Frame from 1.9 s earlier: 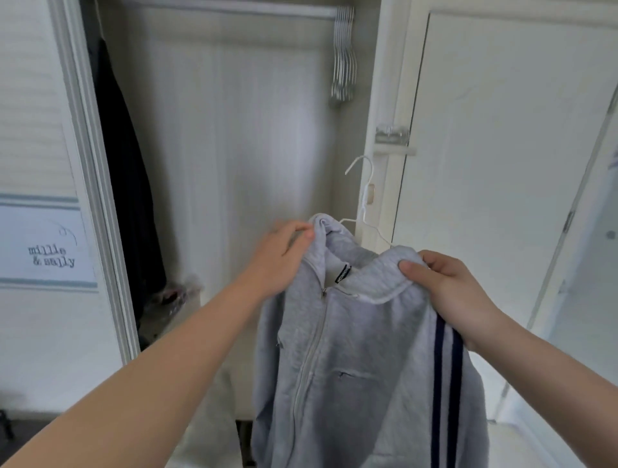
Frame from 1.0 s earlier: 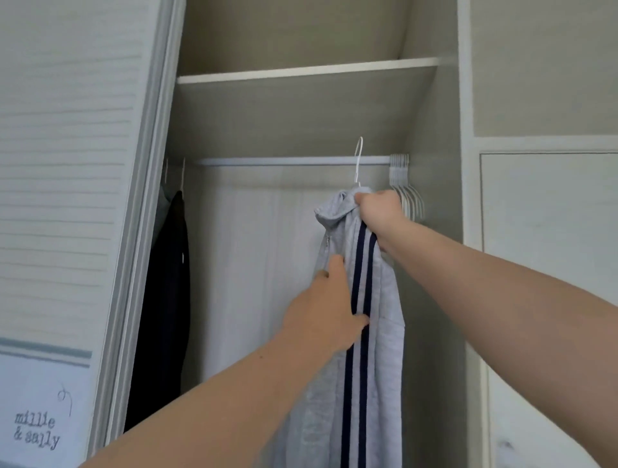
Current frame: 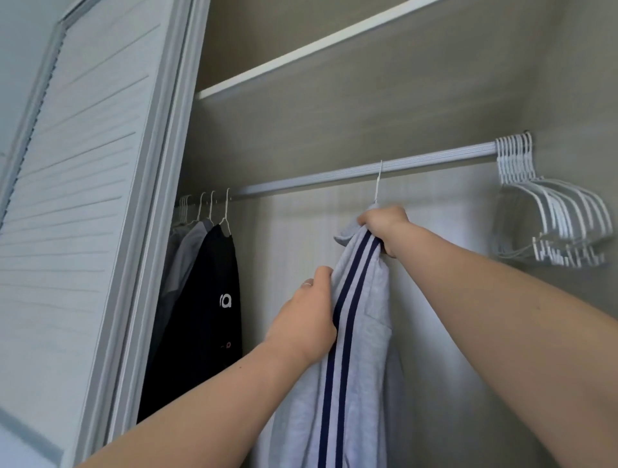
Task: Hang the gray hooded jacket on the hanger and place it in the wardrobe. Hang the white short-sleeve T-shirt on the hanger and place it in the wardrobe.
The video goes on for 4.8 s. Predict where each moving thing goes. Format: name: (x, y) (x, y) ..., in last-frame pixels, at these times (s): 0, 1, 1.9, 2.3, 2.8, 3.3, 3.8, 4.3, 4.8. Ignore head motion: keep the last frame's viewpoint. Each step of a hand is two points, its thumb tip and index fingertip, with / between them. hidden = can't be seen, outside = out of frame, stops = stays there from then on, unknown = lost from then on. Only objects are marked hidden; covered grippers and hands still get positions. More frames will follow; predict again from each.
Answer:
gray jacket with navy stripes: (343, 352) (275, 344) (222, 340) (236, 374) hidden hidden hidden hidden hidden
white wire hanger: (376, 205) (281, 216) (236, 229) (229, 231) hidden hidden hidden hidden hidden
left hand: (323, 306)/(332, 284) (240, 316)/(245, 306) (191, 325)/(203, 318) (93, 391)/(95, 339) unknown
right hand: (357, 219)/(367, 222) (291, 244)/(293, 251) (231, 255)/(237, 247) (163, 297)/(172, 257) unknown

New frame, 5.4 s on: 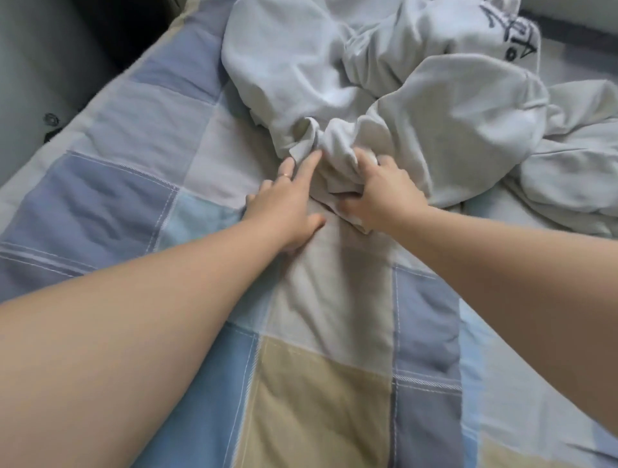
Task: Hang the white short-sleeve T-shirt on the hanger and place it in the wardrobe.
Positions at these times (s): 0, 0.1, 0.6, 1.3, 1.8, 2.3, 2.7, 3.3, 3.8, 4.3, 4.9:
white shirt with red label: (439, 101) (440, 106) (456, 169) hidden hidden hidden hidden hidden hidden hidden hidden
left hand: (324, 218)/(315, 150) (323, 218)/(315, 162) (420, 311)/(385, 233) unknown
right hand: (346, 200)/(350, 162) (366, 185)/(360, 179) (524, 255)/(497, 270) unknown

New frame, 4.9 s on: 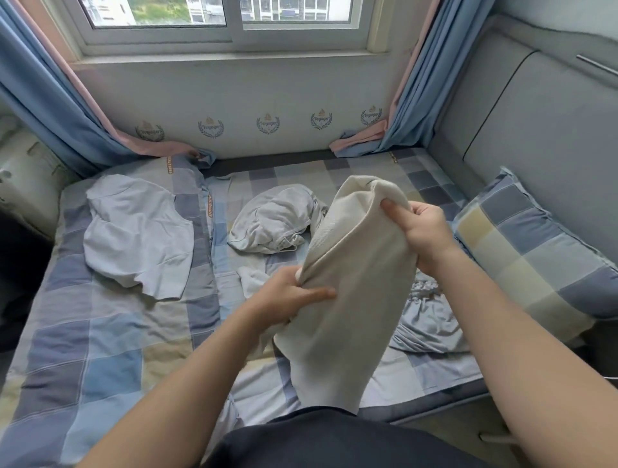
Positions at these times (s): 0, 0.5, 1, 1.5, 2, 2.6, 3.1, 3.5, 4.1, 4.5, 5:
white shirt with red label: (348, 294) (301, 317) (304, 297) (323, 295) (283, 332) (309, 336) (313, 319) (276, 328) (213, 332) (254, 330) (273, 359)
left hand: (335, 293)/(330, 284) (293, 237)/(303, 241) (256, 229)/(249, 224) (307, 282)/(311, 287) (265, 249)/(276, 251) (282, 293)/(277, 311) (287, 277)/(288, 263) (266, 231)/(278, 234) (160, 217)/(180, 214) (186, 279)/(182, 275) (219, 321)/(234, 320)
right hand: (383, 199)/(383, 218) (305, 336)/(309, 308) (338, 260)/(344, 284) (345, 193)/(336, 195) (284, 378)/(306, 294) (331, 261)/(324, 258) (330, 253)/(326, 252) (331, 276)/(329, 270) (269, 302)/(265, 310) (290, 259)/(283, 270) (316, 310)/(308, 318)

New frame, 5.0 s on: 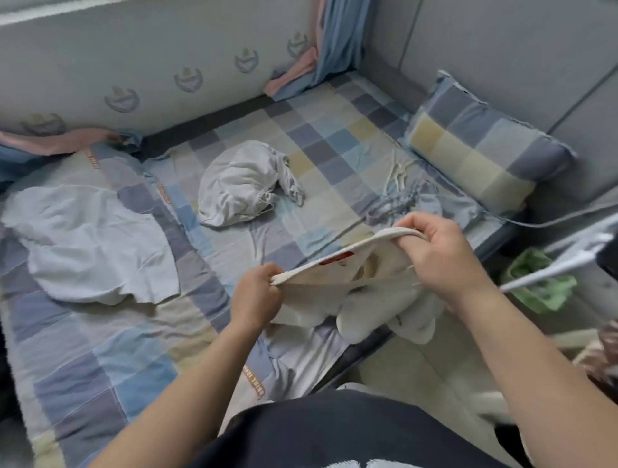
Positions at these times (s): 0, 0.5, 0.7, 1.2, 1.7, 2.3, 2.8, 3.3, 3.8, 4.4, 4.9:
white shirt with red label: (352, 294) (425, 407) outside hidden hidden hidden hidden hidden hidden hidden hidden
left hand: (272, 287)/(286, 281) (370, 302)/(359, 306) (592, 391)/(536, 368) unknown
right hand: (391, 235)/(386, 244) (599, 421)/(600, 414) outside unknown

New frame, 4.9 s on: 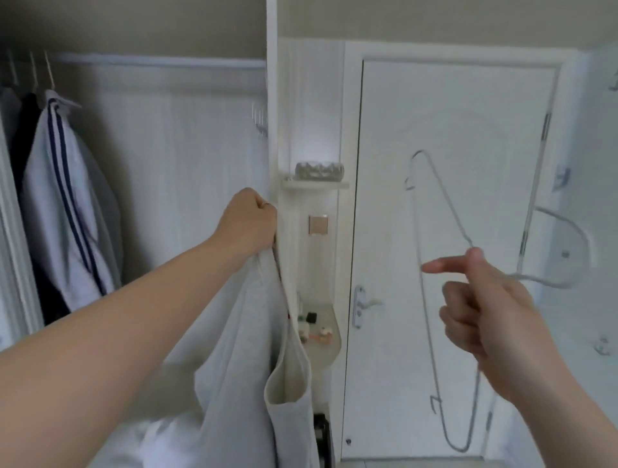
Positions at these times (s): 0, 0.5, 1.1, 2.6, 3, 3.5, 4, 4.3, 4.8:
white shirt with red label: (253, 371) outside outside outside outside outside outside outside outside
white wire hanger: (454, 294) outside outside outside outside outside outside outside outside
left hand: (262, 205)/(269, 214) (409, 429)/(412, 461) outside outside outside outside outside outside outside
right hand: (474, 249)/(430, 271) outside outside outside outside outside outside outside outside

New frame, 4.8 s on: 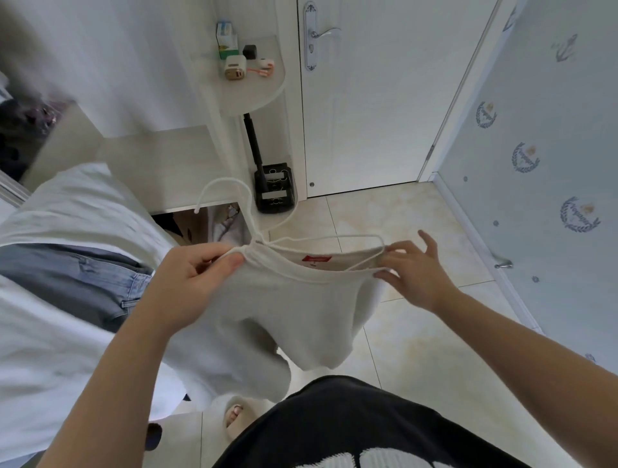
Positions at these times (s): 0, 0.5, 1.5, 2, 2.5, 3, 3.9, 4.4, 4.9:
white shirt with red label: (285, 314) (291, 317) (323, 314) (312, 312) (317, 325) (300, 326) (290, 291) (298, 286) (292, 252)
white wire hanger: (266, 247) (313, 254) (362, 240) (355, 246) (363, 255) (349, 261) (287, 205) (273, 190) (271, 110)
left hand: (241, 253)/(245, 261) (296, 259)/(273, 278) (249, 253)/(258, 247) (224, 256)/(221, 259) (224, 261)/(212, 257) (202, 258)/(194, 253) (198, 220)/(200, 227) (191, 221)/(201, 230) (182, 133)/(186, 152)
right hand: (378, 270)/(380, 270) (327, 235)/(327, 240) (350, 230)/(366, 256) (347, 236)/(361, 262) (358, 246)/(369, 271) (342, 253)/(351, 279) (406, 254)/(418, 264) (401, 211)/(416, 195) (369, 140)/(386, 160)

